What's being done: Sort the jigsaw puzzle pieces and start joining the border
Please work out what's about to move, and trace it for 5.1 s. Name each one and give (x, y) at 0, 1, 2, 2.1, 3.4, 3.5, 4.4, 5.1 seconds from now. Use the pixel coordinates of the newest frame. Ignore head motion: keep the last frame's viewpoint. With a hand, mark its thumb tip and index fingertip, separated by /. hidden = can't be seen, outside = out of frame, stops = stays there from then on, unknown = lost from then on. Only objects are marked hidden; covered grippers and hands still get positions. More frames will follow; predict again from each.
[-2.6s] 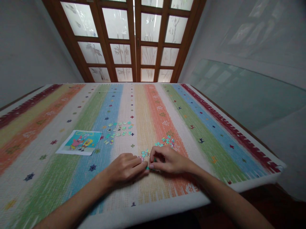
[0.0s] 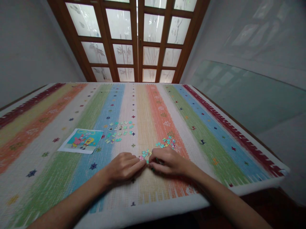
turquoise puzzle piece: (147, 162) (125, 141) stops
turquoise puzzle piece: hidden hidden hidden hidden (163, 154) (163, 154) (146, 155) (130, 141)
left hand: (142, 165)/(146, 163) (126, 144)/(122, 150) (136, 158)/(135, 159) (137, 158)/(138, 158) (147, 180)/(154, 159) (148, 179)/(154, 160) (145, 158)/(147, 155) (131, 142)/(129, 144)
right hand: (152, 164)/(151, 167) (160, 150)/(159, 153) (166, 160)/(163, 161) (166, 160)/(163, 161) (166, 157)/(166, 156) (166, 157)/(168, 156) (150, 160)/(153, 152) (154, 153)/(156, 152)

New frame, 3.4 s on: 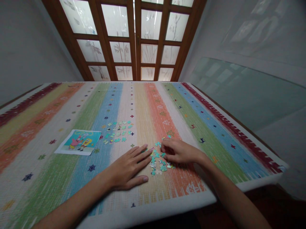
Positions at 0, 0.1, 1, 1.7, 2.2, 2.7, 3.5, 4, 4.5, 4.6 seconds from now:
turquoise puzzle piece: (163, 153) (162, 154) (146, 155) (129, 142) (128, 138) stops
left hand: (147, 181)/(154, 159) (148, 179)/(154, 160) (144, 159)/(147, 155) (130, 142)/(127, 145) (129, 139)/(127, 140) (136, 148)/(137, 146) (149, 174)/(153, 168) (149, 172)/(152, 168) (141, 164)/(144, 158) (137, 161)/(140, 157)
right hand: (166, 156)/(166, 155) (165, 157)/(167, 156) (149, 160)/(152, 152) (153, 153)/(156, 152) (154, 153)/(156, 152) (158, 151)/(158, 152) (158, 160)/(155, 159) (159, 162)/(157, 162) (163, 156)/(163, 156) (162, 158)/(161, 158)

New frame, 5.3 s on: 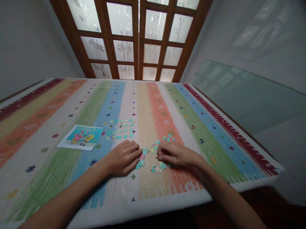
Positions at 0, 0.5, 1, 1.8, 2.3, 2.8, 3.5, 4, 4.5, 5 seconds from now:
turquoise puzzle piece: hidden hidden hidden hidden hidden hidden hidden (162, 158) (160, 155) (152, 160)
left hand: (140, 159)/(141, 157) (141, 166)/(146, 154) (147, 172)/(151, 152) (154, 191)/(161, 179) (151, 181)/(154, 176) (149, 168)/(151, 171) (148, 165)/(149, 165) (147, 164)/(150, 165) (146, 164)/(151, 166) (152, 165)/(155, 161)
right hand: (159, 159)/(161, 158) (160, 164)/(158, 164) (167, 167)/(162, 166) (166, 160)/(165, 162) (163, 155)/(162, 155) (167, 161)/(164, 161) (168, 157)/(167, 155) (163, 160)/(163, 155) (163, 157)/(162, 157) (151, 164)/(153, 157)

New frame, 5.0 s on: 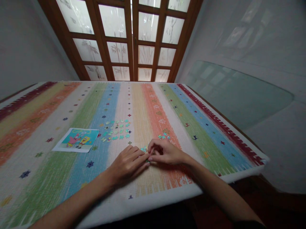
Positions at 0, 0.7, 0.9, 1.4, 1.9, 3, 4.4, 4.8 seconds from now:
turquoise puzzle piece: (148, 158) (109, 132) (104, 142) (101, 146) hidden hidden hidden hidden
pale green puzzle piece: hidden hidden hidden (156, 159) (153, 162) (119, 146) (110, 143) (109, 142)
left hand: (148, 162)/(151, 158) (110, 135)/(108, 132) (105, 145)/(104, 144) (102, 149)/(101, 148) (107, 147)/(103, 147) (120, 149)/(120, 147) (107, 150)/(110, 146) (113, 150)/(112, 148)
right hand: (147, 162)/(149, 155) (158, 159)/(155, 159) (158, 159)/(155, 157) (157, 160)/(159, 159) (155, 164)/(156, 162) (153, 148)/(157, 149) (170, 155)/(172, 152) (169, 157)/(171, 155)

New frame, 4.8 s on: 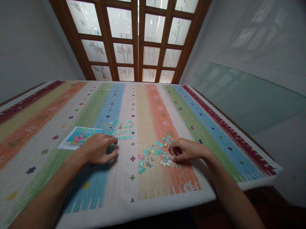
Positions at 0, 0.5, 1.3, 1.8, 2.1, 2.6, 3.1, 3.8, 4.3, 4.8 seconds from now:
turquoise puzzle piece: (172, 157) (157, 160) (119, 143) (120, 147) (118, 146) stops
left hand: (116, 150)/(115, 148) (145, 165)/(143, 162) (117, 144)/(116, 147) (116, 148)/(115, 152) (114, 147)/(117, 150) (110, 148)/(113, 145) (111, 144)/(110, 143) (141, 162)/(137, 167) (155, 196)/(164, 172) (158, 196)/(164, 169)
right hand: (173, 161)/(175, 159) (159, 163)/(159, 163) (157, 155)/(154, 156) (162, 147)/(160, 149) (163, 147)/(161, 148) (163, 148)/(163, 150) (168, 143)/(166, 146) (174, 171)/(169, 165) (173, 164)/(173, 164) (177, 159)/(173, 161)

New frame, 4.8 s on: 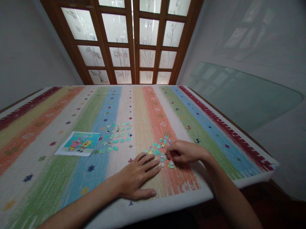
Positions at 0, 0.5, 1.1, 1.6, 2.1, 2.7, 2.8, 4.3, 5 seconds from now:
turquoise puzzle piece: (171, 165) (170, 164) (150, 165) (145, 161) (122, 148) stops
left hand: (157, 198)/(163, 170) (154, 188)/(160, 165) (150, 169)/(153, 165) (144, 163)/(144, 166) (124, 149)/(118, 153) (120, 151)/(120, 152) (121, 151)/(121, 152) (139, 166)/(135, 169) (140, 166)/(136, 170)
right hand: (176, 160)/(171, 161) (173, 168)/(172, 163) (150, 167)/(153, 165) (146, 167)/(149, 166) (157, 148)/(160, 151) (160, 152)/(163, 155) (161, 153)/(164, 156) (174, 167)/(170, 166) (168, 167)/(160, 167)

